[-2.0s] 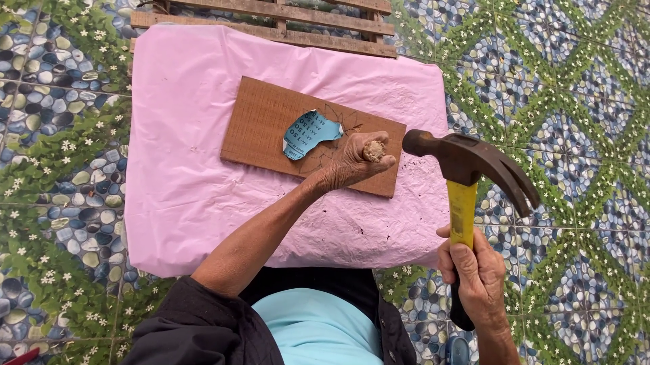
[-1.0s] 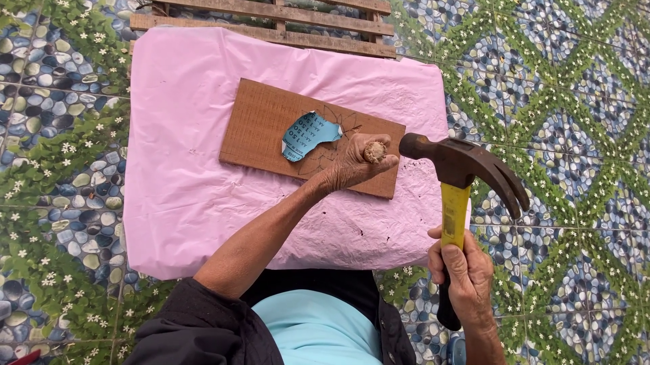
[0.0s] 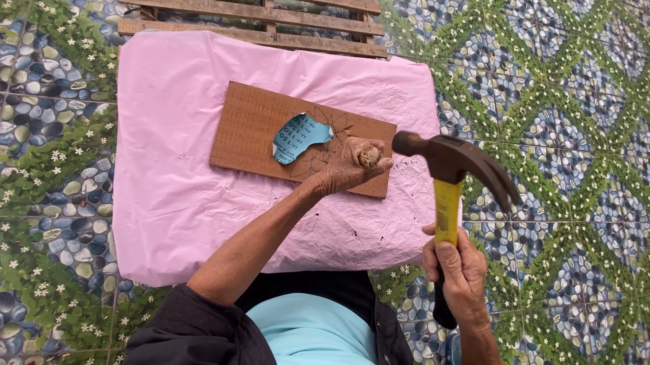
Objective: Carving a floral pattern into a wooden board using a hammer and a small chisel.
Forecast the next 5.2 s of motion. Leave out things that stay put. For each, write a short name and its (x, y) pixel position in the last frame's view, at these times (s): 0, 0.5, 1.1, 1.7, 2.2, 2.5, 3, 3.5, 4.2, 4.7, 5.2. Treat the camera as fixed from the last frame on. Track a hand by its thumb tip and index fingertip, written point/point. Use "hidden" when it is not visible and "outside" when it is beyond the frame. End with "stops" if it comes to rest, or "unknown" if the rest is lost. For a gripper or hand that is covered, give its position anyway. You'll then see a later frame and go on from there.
claw hammer with yellow and black handle: (447, 201) (432, 192) (451, 185) (460, 227) (414, 236) (393, 228) (389, 228) (389, 227) (390, 226) (390, 227) (411, 217)
small chisel with wooden handle: (367, 157) (367, 154) (370, 150) (321, 133) (293, 140) (307, 134) (348, 143) (338, 139) (347, 141) stops
left hand: (391, 162)/(370, 165) (394, 156)/(376, 159) (393, 149)/(384, 151) (339, 107)/(331, 118) (279, 94)/(281, 123) (319, 108)/(317, 118) (381, 138)/(356, 149) (367, 127)/(344, 143) (376, 135)/(355, 147) (376, 138)/(354, 150) (374, 142)/(354, 151)
right hand: (444, 243)/(427, 232) (442, 236)/(427, 225) (457, 230)/(444, 229) (457, 259)/(435, 257) (412, 254)/(398, 257) (391, 245)/(381, 248) (385, 245)/(378, 244) (385, 247)/(379, 244) (386, 246)/(379, 244) (386, 246)/(379, 244) (408, 234)/(399, 232)

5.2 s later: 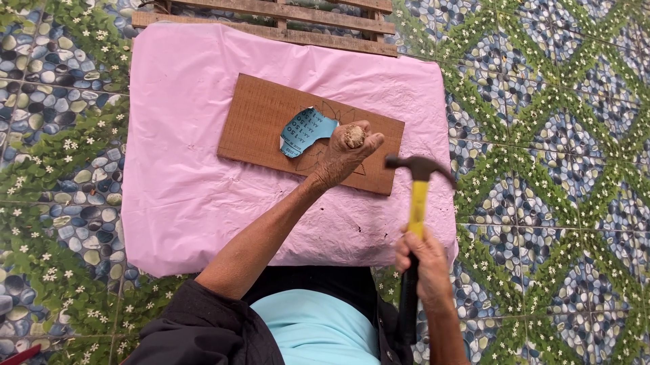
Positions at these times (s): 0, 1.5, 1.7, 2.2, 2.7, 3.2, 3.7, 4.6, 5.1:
claw hammer with yellow and black handle: (416, 215) (459, 193) (452, 199) (454, 209) (461, 224) (394, 218) stops
small chisel with wooden handle: (353, 140) (344, 139) (254, 140) (118, 204) (103, 188) (302, 160) (338, 139) (361, 146) (362, 150)
left hand: (382, 137)/(362, 146) (380, 133)/(364, 139) (282, 145)/(277, 139) (142, 179)/(137, 171) (118, 172)/(102, 166) (320, 139)/(313, 152) (363, 133)/(350, 142) (381, 150)/(369, 148) (383, 156)/(365, 157)
right hand: (412, 232)/(404, 230) (437, 220)/(440, 225) (432, 213)/(436, 218) (437, 223)/(440, 227) (442, 238)/(444, 236) (390, 230)/(384, 231) stops

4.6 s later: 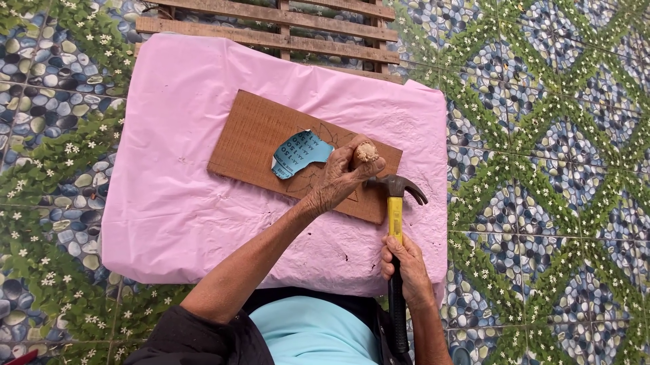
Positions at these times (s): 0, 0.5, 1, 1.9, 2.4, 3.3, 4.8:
claw hammer with yellow and black handle: (395, 226) (395, 226) (501, 205) (462, 195) (459, 208) (545, 215) (469, 213)
small chisel with wooden handle: (363, 157) (364, 161) (371, 165) (363, 162) (363, 164) (374, 168) (367, 164)
left hand: (382, 161)/(370, 159) (385, 167)/(366, 168) (387, 173)/(371, 166) (382, 168)/(363, 164) (382, 170)/(364, 167) (388, 178)/(368, 171) (384, 173)/(368, 167)
right hand: (390, 237)/(384, 240) (390, 238)/(385, 241) (475, 235)/(469, 233) (454, 224)/(454, 229) (446, 231)/(439, 234) (498, 233)/(490, 237) (462, 239)/(461, 241)

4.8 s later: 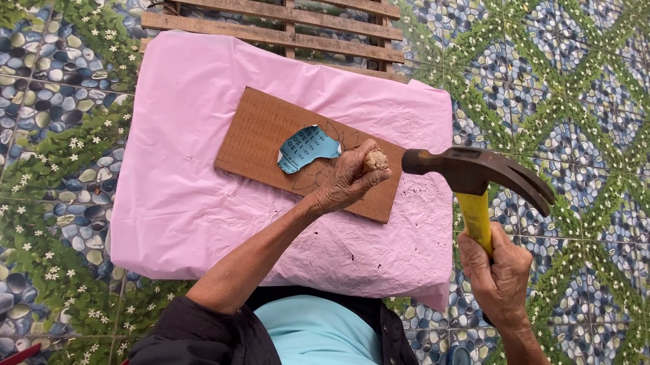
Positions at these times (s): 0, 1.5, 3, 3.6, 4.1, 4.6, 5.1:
claw hammer with yellow and black handle: (474, 213) (484, 209) (466, 203) (485, 220) (475, 222) (478, 220) (584, 232)
right hand: (467, 238)/(466, 241) (473, 235)/(475, 241) (467, 233)/(476, 238) (468, 244)/(461, 251) (460, 245)/(454, 251) (463, 243)/(458, 250) (522, 239)/(512, 248)

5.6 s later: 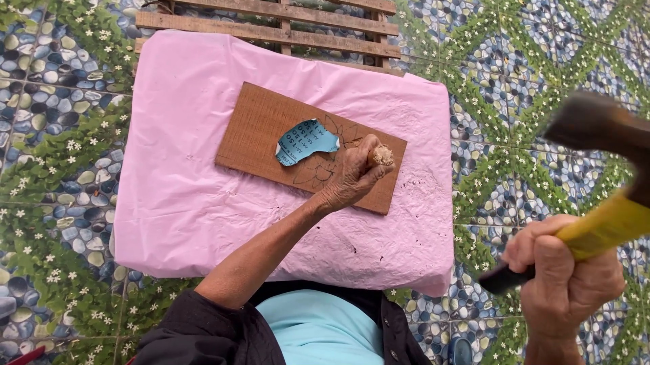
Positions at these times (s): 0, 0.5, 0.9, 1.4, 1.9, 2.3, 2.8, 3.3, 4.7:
claw hammer with yellow and black handle: (604, 225) (483, 202) (466, 218) (456, 227) (453, 225) (457, 226) (453, 223) (452, 220) (492, 226)
small chisel with wooden handle: (378, 158) (371, 157) (363, 159) (366, 159) (385, 205) (379, 219) (377, 215) (379, 212) (381, 179)
left hand: (393, 167)/(374, 160) (389, 165)/(372, 159) (390, 162)/(369, 166) (390, 163)/(367, 166) (410, 211)/(404, 209) (416, 235)/(405, 227) (414, 229)/(400, 225) (415, 225)/(399, 221) (402, 169)/(384, 181)
right hand: (538, 233)/(520, 247) (474, 231)/(480, 238) (458, 243)/(456, 253) (443, 246)/(437, 251) (440, 244)/(435, 249) (443, 242)/(439, 247) (441, 239)/(436, 244) (439, 237)/(434, 243) (476, 247)/(469, 255)

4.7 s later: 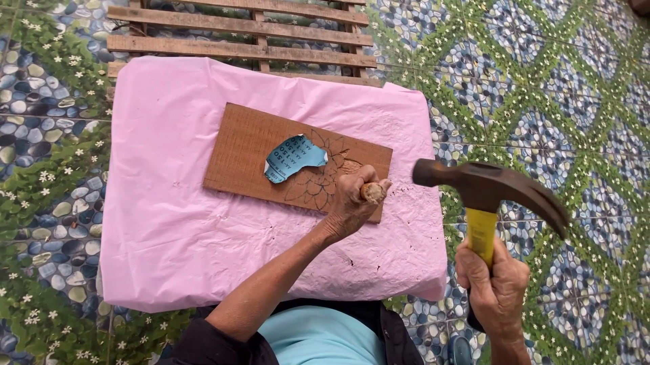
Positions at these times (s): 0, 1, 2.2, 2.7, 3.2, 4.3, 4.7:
claw hammer with yellow and black handle: (480, 229) (485, 217) (462, 224) (454, 225) stops
small chisel with wooden handle: (370, 192) (361, 178) (322, 162) (329, 164) (338, 167) stops
left hand: (389, 180)/(372, 193) (382, 172)/(363, 179) (352, 151)/(336, 165) (357, 154)/(339, 168) (366, 159)/(348, 172) stops
right hand: (467, 251)/(461, 260) (472, 240)/(471, 249) (452, 248)/(447, 254) (447, 247)/(443, 254) stops

